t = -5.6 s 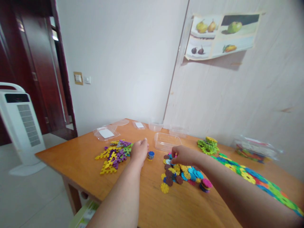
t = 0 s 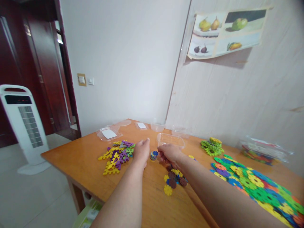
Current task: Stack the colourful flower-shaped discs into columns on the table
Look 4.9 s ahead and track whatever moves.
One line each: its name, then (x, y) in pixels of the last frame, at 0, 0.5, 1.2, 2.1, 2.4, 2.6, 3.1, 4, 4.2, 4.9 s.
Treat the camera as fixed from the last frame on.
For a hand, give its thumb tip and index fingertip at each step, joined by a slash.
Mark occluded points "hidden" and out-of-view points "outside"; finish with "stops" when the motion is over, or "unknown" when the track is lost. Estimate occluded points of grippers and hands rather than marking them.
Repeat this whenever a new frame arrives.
brown flower disc: (173, 184) (173, 184) (173, 184) (173, 184) (172, 181) (171, 180) (149, 164) (157, 167) (157, 167) hidden
yellow flower disc: (168, 190) (168, 190) (168, 190) (168, 190) (168, 190) (168, 190) (168, 190) (157, 175) (153, 166) (153, 166)
left hand: (148, 139)/(148, 146) (151, 137)/(150, 146) (148, 137)/(147, 145) (170, 171)/(166, 172) (171, 185)/(168, 180) (171, 183)/(170, 180) (153, 166)/(151, 163) (157, 173)/(155, 175) (152, 163)/(151, 164) (150, 161)/(150, 165)
right hand: (157, 149)/(159, 152) (157, 148)/(158, 152) (208, 160)/(213, 173) (211, 198)/(222, 213) (210, 196)/(219, 209) (210, 196)/(218, 209) (211, 194)/(220, 208) (208, 195)/(216, 207) stops

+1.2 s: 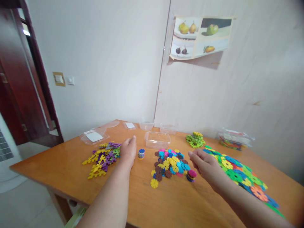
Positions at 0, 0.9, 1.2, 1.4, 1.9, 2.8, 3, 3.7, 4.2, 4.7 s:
brown flower disc: (159, 177) (159, 177) (158, 176) (158, 175) (137, 163) (144, 165) (144, 165) hidden hidden hidden
yellow flower disc: (154, 183) (154, 183) (154, 183) (154, 183) (154, 183) (144, 172) (140, 164) (141, 164) hidden hidden
brown flower disc: hidden hidden hidden hidden (157, 168) (157, 168) (157, 168) (157, 168) (156, 167) (149, 159)
left hand: (135, 137)/(135, 145) (156, 167)/(153, 169) (158, 180)/(156, 176) (158, 178)/(157, 175) (141, 164)/(140, 161) (144, 170)/(142, 173) (139, 162)/(139, 163) (138, 160)/(138, 164) (157, 171)/(156, 166) (149, 159)/(148, 159)
right hand: (188, 153)/(193, 163) (192, 185)/(200, 196) (191, 184)/(198, 194) (190, 184)/(198, 194) (191, 182)/(199, 192) (189, 183)/(196, 192) stops

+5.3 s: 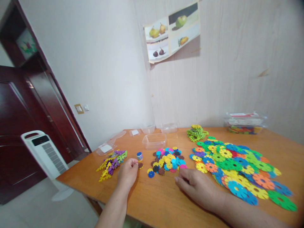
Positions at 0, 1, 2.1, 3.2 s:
dark blue flower disc: (151, 174) (151, 174) (140, 164) (141, 165)

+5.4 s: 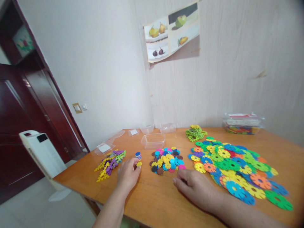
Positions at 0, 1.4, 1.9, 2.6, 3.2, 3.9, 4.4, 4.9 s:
black flower disc: (154, 168) (137, 161) (140, 164) (139, 165) hidden hidden hidden hidden
yellow flower disc: (154, 164) (154, 164) (154, 164) (154, 164) (154, 164) (150, 162) (139, 164) (139, 165)
left hand: (138, 166)/(139, 162) (135, 162)/(135, 161) (137, 165)/(139, 161) (139, 169)/(144, 165) (145, 168)/(148, 163) (150, 163)/(150, 165) (136, 162)/(135, 167) (150, 165)/(150, 167)

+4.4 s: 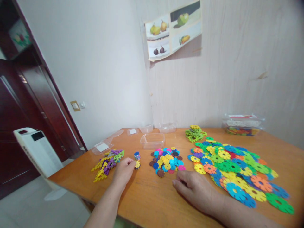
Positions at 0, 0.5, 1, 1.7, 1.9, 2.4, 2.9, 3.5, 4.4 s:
brown flower disc: (161, 174) (161, 174) (161, 170) (136, 163) (137, 164) (137, 164) (137, 164) (137, 164) hidden
left hand: (135, 162)/(133, 168) (149, 165)/(149, 167) (159, 172)/(162, 171) (135, 162)/(134, 162) (135, 163)/(135, 163) (157, 171)/(157, 170) (158, 172)/(159, 172) (157, 172)/(157, 169) unknown
right hand: (177, 183)/(185, 190) (177, 183)/(186, 193) (175, 193)/(184, 201) stops

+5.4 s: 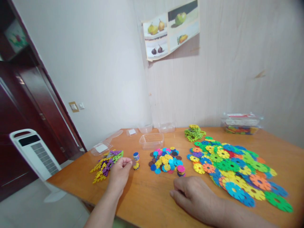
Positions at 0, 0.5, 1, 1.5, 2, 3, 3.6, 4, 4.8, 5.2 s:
dark blue flower disc: (153, 167) (153, 167) (153, 167) (148, 163) (136, 165) (138, 171) (136, 164) stops
left hand: (133, 161)/(132, 162) (132, 162)/(132, 162) (152, 170)/(153, 168) (145, 163)/(146, 165) (133, 162)/(134, 162) (136, 169)/(136, 171) (136, 162)/(135, 161) (138, 170)/(137, 164) (140, 169)/(139, 165) (141, 168)/(140, 163)

